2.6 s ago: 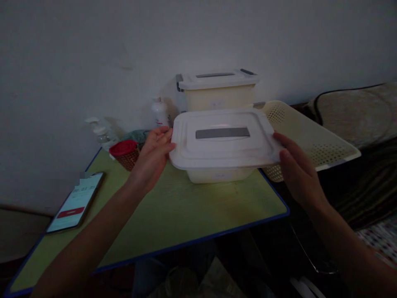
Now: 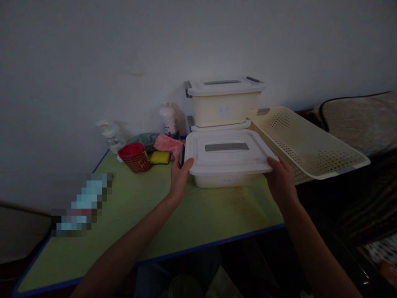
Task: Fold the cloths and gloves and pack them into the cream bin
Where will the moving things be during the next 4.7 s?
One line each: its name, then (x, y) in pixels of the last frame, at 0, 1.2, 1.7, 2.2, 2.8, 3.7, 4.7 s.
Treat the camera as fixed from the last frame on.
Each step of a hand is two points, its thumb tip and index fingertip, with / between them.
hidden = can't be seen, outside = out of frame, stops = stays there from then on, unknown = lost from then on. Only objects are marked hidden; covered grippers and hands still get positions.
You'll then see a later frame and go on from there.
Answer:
left hand: (191, 157)/(187, 146) (193, 159)/(185, 135) (193, 159)/(178, 128) (195, 157)/(192, 142) (195, 157)/(195, 139) (193, 157)/(194, 139) (216, 155)/(210, 139)
right hand: (265, 156)/(265, 154) (256, 151)/(260, 136) (256, 151)/(264, 133) (258, 151)/(265, 134) (260, 151)/(261, 136) (260, 150)/(257, 137) (240, 153)/(236, 138)

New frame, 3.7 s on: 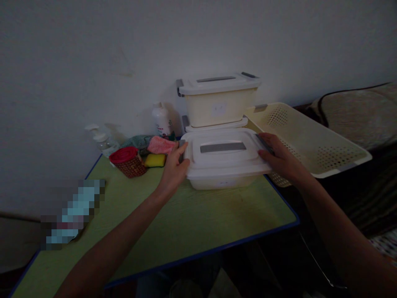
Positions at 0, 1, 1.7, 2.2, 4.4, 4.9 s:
left hand: (188, 160)/(189, 140) (212, 156)/(205, 140) (185, 146)/(187, 139) (188, 148)/(189, 141) (171, 84)/(174, 92) (181, 108)/(188, 112)
right hand: (258, 150)/(255, 136) (237, 154)/(233, 137) (257, 140)/(250, 139) (255, 143)/(249, 137) (266, 85)/(260, 89) (252, 106)/(248, 109)

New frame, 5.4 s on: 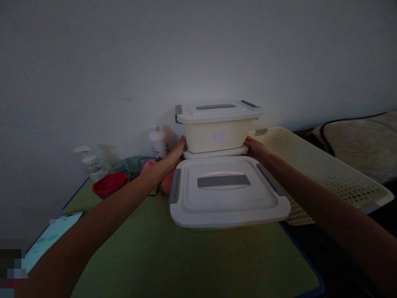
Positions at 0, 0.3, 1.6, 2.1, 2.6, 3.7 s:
white bin lid with grey handle: (224, 185) (224, 185) (224, 185) (224, 185) (224, 185) (228, 200)
cream lidded bin with grey latches: (216, 154) (216, 153) (235, 158) (234, 175) (237, 186) (238, 184)
cream plastic bin with label: (218, 136) (219, 134) (247, 58) (250, 79) (256, 82) (259, 85)
white bin lid with grey handle: (217, 109) (218, 108) hidden outside hidden hidden
left hand: (188, 136)/(194, 136) (190, 134)/(197, 135) (179, 95)/(199, 104) unknown

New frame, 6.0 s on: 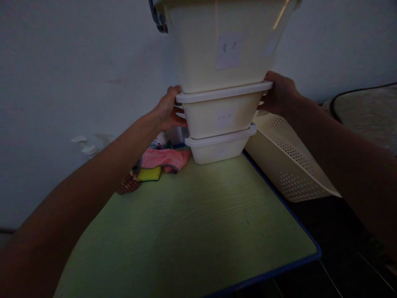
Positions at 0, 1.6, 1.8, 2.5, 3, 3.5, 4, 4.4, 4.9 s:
cream plastic bin with label: (229, 46) (226, 52) (227, 51) outside (176, 169) (176, 227) (174, 229) (177, 221) (174, 224)
white bin lid with grey handle: hidden (226, 4) outside (206, 28) (173, 70) (174, 168) (174, 180) (179, 174) (181, 173)
right hand: (256, 76)/(263, 81) (299, 2)/(262, 38) outside/(258, 34) unknown

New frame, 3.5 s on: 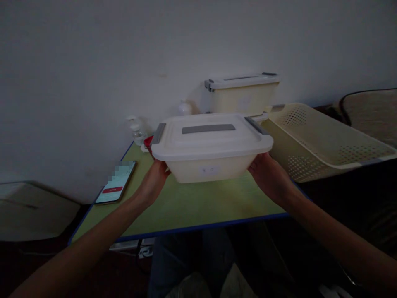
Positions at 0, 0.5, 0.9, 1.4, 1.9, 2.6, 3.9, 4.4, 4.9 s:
cream plastic bin with label: (210, 168) (205, 177) (205, 174) (204, 174) (205, 174) (205, 173) (207, 172) (203, 166) (203, 166)
white bin lid with grey handle: (210, 132) (204, 147) (206, 146) (207, 147) (205, 146) stops
left hand: (165, 150)/(175, 141) (171, 160)/(179, 156) (169, 158)/(175, 151) (152, 148)/(155, 138) (175, 142)/(170, 125) (172, 142)/(165, 128) (166, 143)/(165, 136) (165, 145)/(165, 136) (163, 148)/(166, 142)
right hand: (260, 145)/(243, 141) (241, 161)/(236, 160) (240, 151)/(237, 150) (245, 134)/(243, 133) (232, 139)/(231, 126) (233, 138)/(239, 125) (238, 136)/(239, 130) (238, 136)/(234, 130) (243, 135)/(236, 134)

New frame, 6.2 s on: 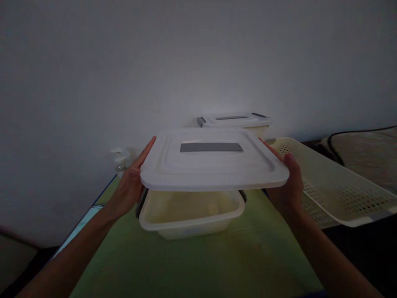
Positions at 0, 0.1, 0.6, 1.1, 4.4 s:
cream plastic bin with label: (192, 215) (192, 215) (192, 215) (192, 215) (195, 203)
white bin lid with grey handle: (212, 154) (221, 146) (238, 112) (236, 118) (230, 131)
right hand: (287, 149)/(259, 145) (300, 138)/(269, 137) (281, 103)/(269, 106) (272, 108)/(261, 112) (228, 200)/(217, 198)

